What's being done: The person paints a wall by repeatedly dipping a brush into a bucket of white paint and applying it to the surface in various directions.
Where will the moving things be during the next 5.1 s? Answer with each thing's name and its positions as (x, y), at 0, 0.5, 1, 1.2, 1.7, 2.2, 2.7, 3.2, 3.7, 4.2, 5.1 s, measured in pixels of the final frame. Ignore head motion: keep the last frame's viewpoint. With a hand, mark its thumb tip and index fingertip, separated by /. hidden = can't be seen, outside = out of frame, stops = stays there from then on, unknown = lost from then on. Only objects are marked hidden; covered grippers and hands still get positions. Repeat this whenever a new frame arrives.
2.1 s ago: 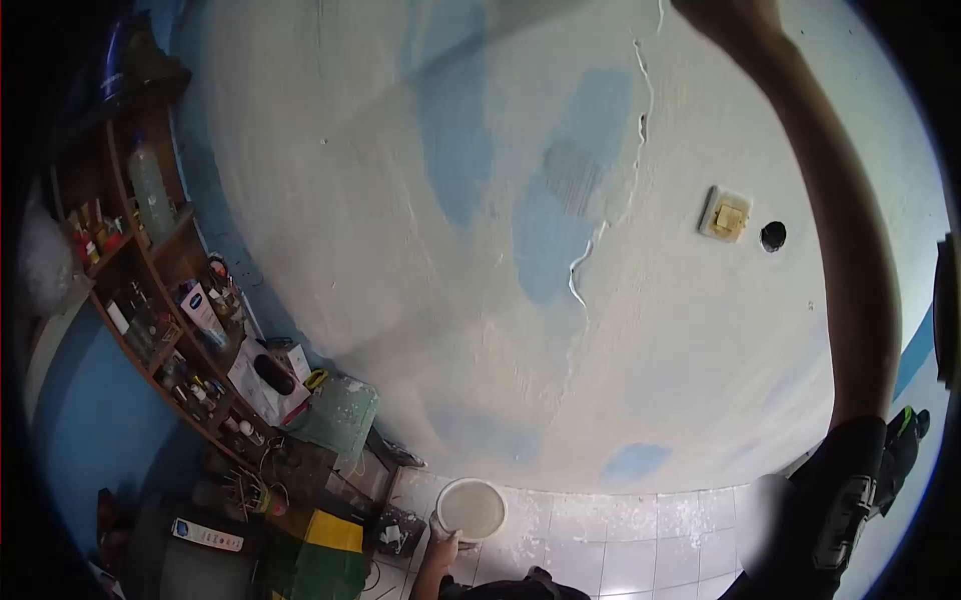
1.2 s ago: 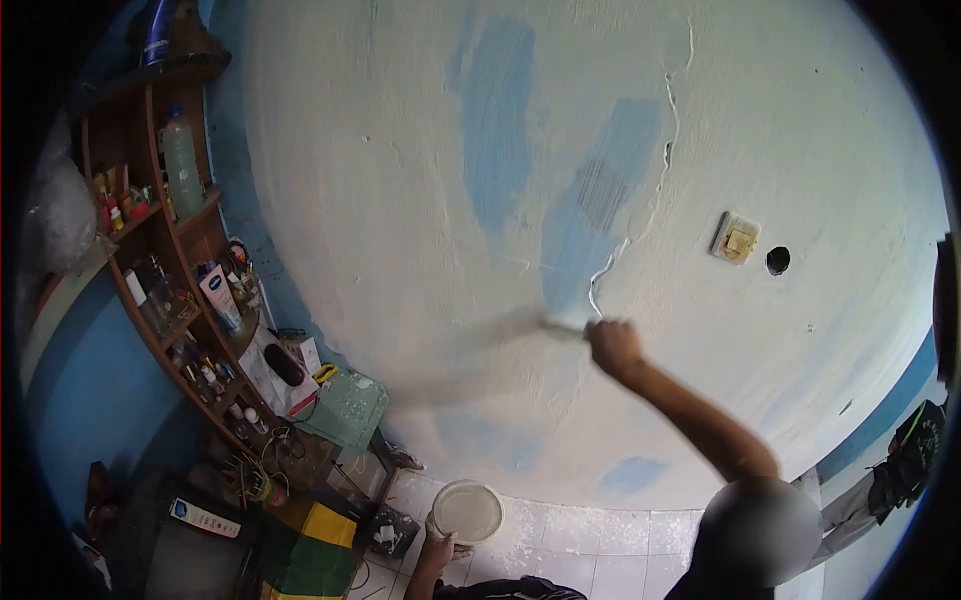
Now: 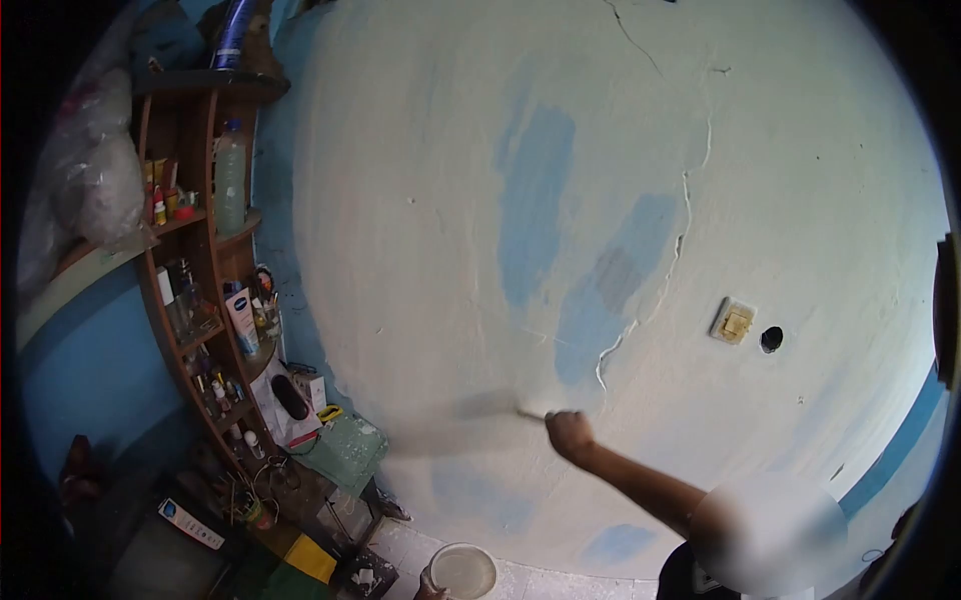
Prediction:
white paintbrush: (535, 415) (608, 75) (504, 392) (488, 343) (533, 54) (463, 352) (498, 83) (481, 115) (492, 131) (501, 146) (556, 49)
small white paint bucket: hidden hidden hidden (437, 573) (413, 567) (404, 565) (392, 551) (399, 549) (402, 551) (404, 554) (402, 568)
right hand: (551, 427)/(553, 426) (619, 97)/(625, 99) (501, 415)/(503, 409) (506, 353)/(508, 351) (548, 68)/(551, 67) (468, 372)/(471, 369) (519, 59)/(521, 49) (481, 148)/(483, 148) unknown

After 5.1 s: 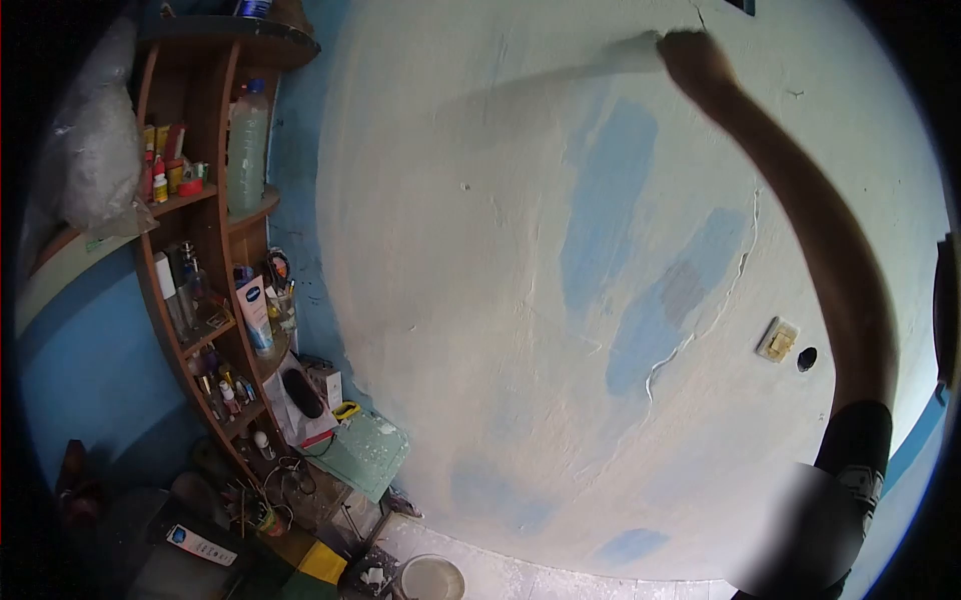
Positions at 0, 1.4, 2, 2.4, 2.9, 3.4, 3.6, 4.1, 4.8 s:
white paintbrush: (656, 43) (682, 173) (548, 520) (507, 581) (487, 588) (492, 578) (497, 577) (494, 576) (547, 560)
small white paint bucket: (431, 580) (442, 591) (449, 595) (459, 591) (478, 593) (466, 578) (467, 574) (465, 572) (496, 552)
left hand: (426, 589)/(413, 582) outside/(407, 583) outside/(407, 592) outside/(419, 586) outside/(440, 590) (451, 595)/(425, 574) (450, 591)/(425, 572) (448, 591)/(426, 569) (481, 573)/(459, 548)
right hand: (669, 49)/(670, 48) (677, 212)/(678, 206) (564, 534)/(568, 535) (540, 591)/(539, 587) (487, 596)/(490, 596) (525, 595)/(525, 586) outside/(527, 589) outside/(525, 590) (574, 584)/(574, 576)

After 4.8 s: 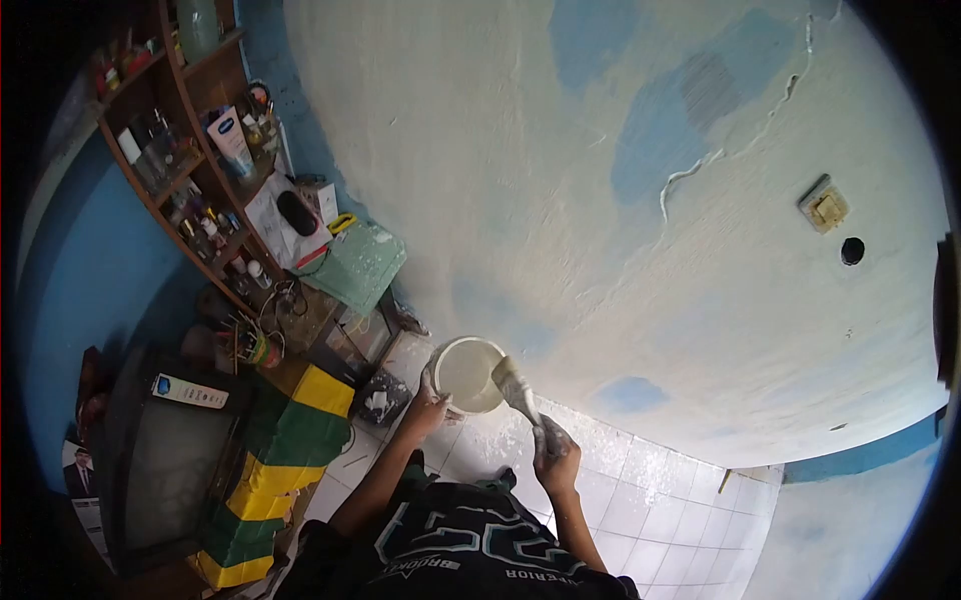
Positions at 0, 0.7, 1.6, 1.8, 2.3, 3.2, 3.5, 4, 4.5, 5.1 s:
white paintbrush: (518, 393) (821, 24) (732, 50) (617, 179) (653, 207) (661, 228) (605, 307) (715, 190) hidden (683, 249)
small white paint bucket: (470, 375) (476, 365) (479, 388) (473, 393) (478, 398) (478, 403) (481, 409) (492, 409) (487, 413) (489, 419)
left hand: (451, 398)/(432, 367) (456, 390)/(440, 359) (458, 411)/(443, 380) (455, 418)/(441, 387) (459, 419)/(447, 391) (458, 423)/(444, 398) (460, 430)/(448, 406) (468, 429)/(457, 400) (465, 434)/(456, 405) (470, 439)/(458, 409)
right hand: (543, 430)/(546, 420) (805, 50)/(783, 39) (705, 92)/(688, 96) (591, 218)/(579, 222) (649, 212)/(641, 211) (642, 264)/(630, 271) (592, 335)/(582, 341) (716, 209)/(700, 214) unknown

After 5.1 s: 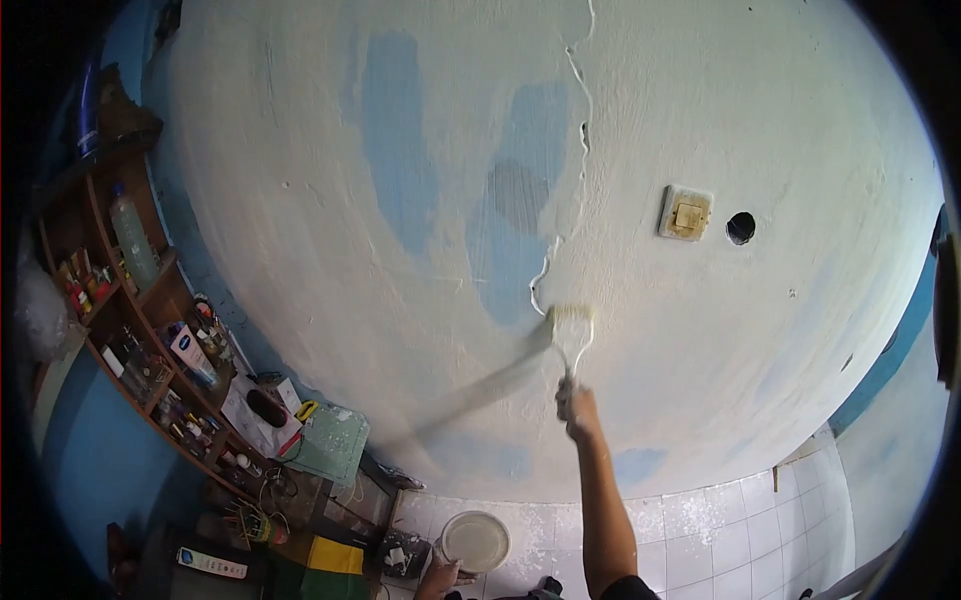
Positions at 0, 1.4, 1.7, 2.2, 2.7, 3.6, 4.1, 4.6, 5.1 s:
white paintbrush: (572, 337) (541, 392) (558, 321) (525, 244) (513, 404) (497, 363) (449, 336) (435, 313) (424, 293)
small white paint bucket: (475, 543) (480, 546) (476, 557) (475, 552) (473, 541) (438, 553) (423, 556) (411, 549) (397, 557)
left hand: (462, 564)/(444, 542) (466, 571)/(447, 550) (461, 577)/(444, 558) (462, 574)/(443, 552) (460, 563)/(439, 543) (426, 573)/(406, 555) (408, 574)/(395, 555) (396, 568)/(383, 549) (384, 576)/(367, 555)
right hand: (569, 375)/(560, 386) (538, 424)/(535, 433) (559, 371)/(544, 374) (524, 294)/(518, 308) (512, 413)/(508, 422) (493, 403)/(487, 409) (470, 338)/(458, 346) outside (424, 334)/(419, 348)

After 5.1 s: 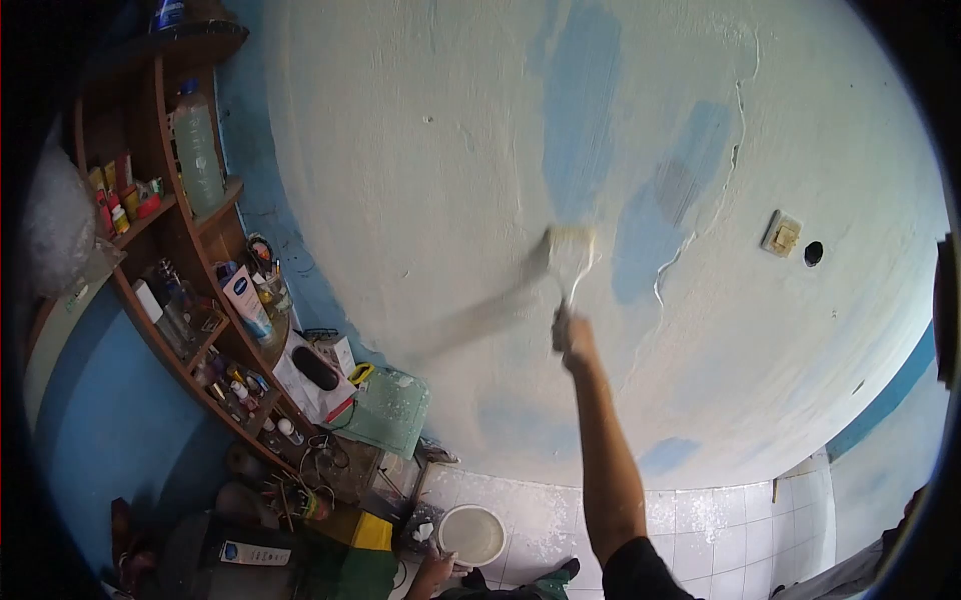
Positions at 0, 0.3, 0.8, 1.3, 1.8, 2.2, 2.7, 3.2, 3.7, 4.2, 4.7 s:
white paintbrush: (569, 261) (544, 336) (556, 13) (551, 165) (544, 330) outside (610, 99) (550, 420) (546, 474) (533, 297) (468, 82)
small white paint bucket: (470, 535) (480, 531) (483, 532) (464, 530) (470, 530) (466, 523) (466, 528) (477, 531) (479, 510) (452, 531) (422, 534)
left hand: (456, 556)/(435, 534) (465, 552)/(446, 531) (468, 552)/(452, 534) (452, 552)/(434, 531) (456, 549)/(439, 531) (451, 543)/(432, 523) (451, 544)/(433, 526) (461, 549)/(442, 534) (463, 533)/(442, 512) (442, 552)/(421, 531) (415, 549)/(394, 535)
right hand: (563, 302)/(556, 316) (539, 352)/(533, 359) outside (537, 212)/(528, 224) (542, 342)/(541, 348) outside (601, 146)/(589, 154) (554, 440)/(548, 453) (571, 500)/(570, 516) (543, 352)/(522, 360) (453, 127)/(445, 132)

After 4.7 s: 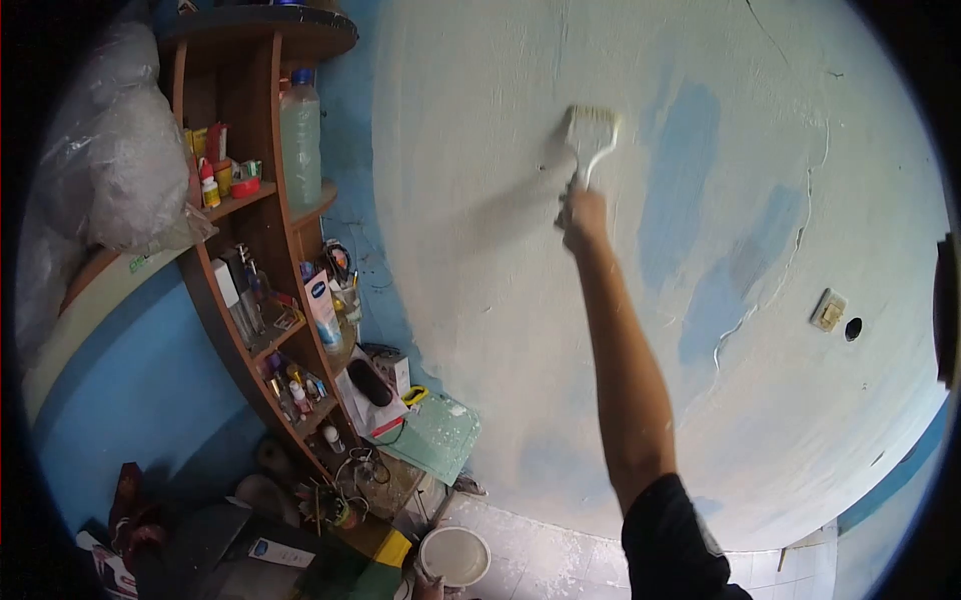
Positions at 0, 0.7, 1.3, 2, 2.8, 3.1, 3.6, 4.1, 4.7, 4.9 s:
white paintbrush: (590, 142) (575, 179) outside outside (611, 252) (623, 460) (552, 534) (555, 540) (562, 542) (574, 538)
small white paint bucket: (453, 558) (462, 550) (471, 538) (483, 523) (490, 564) (506, 543) (540, 534) (545, 537) (536, 535) (535, 532)
left hand: (444, 572)/(424, 555) (448, 545)/(442, 536) (465, 502)/(457, 490) (473, 512)/(464, 497) (479, 577)/(468, 560) (487, 564)/(467, 541) (520, 553)/(497, 528) (526, 557)/(503, 536) (521, 554)/(498, 532) (517, 553)/(496, 532)
right hand: (571, 183)/(562, 185) (577, 190)/(578, 193) (575, 4)/outside outside (639, 271)/(648, 277) (635, 488)/(636, 488) (567, 544)/(571, 544) (553, 545)/(558, 545) (588, 563)/(589, 551) (594, 564)/(596, 554)

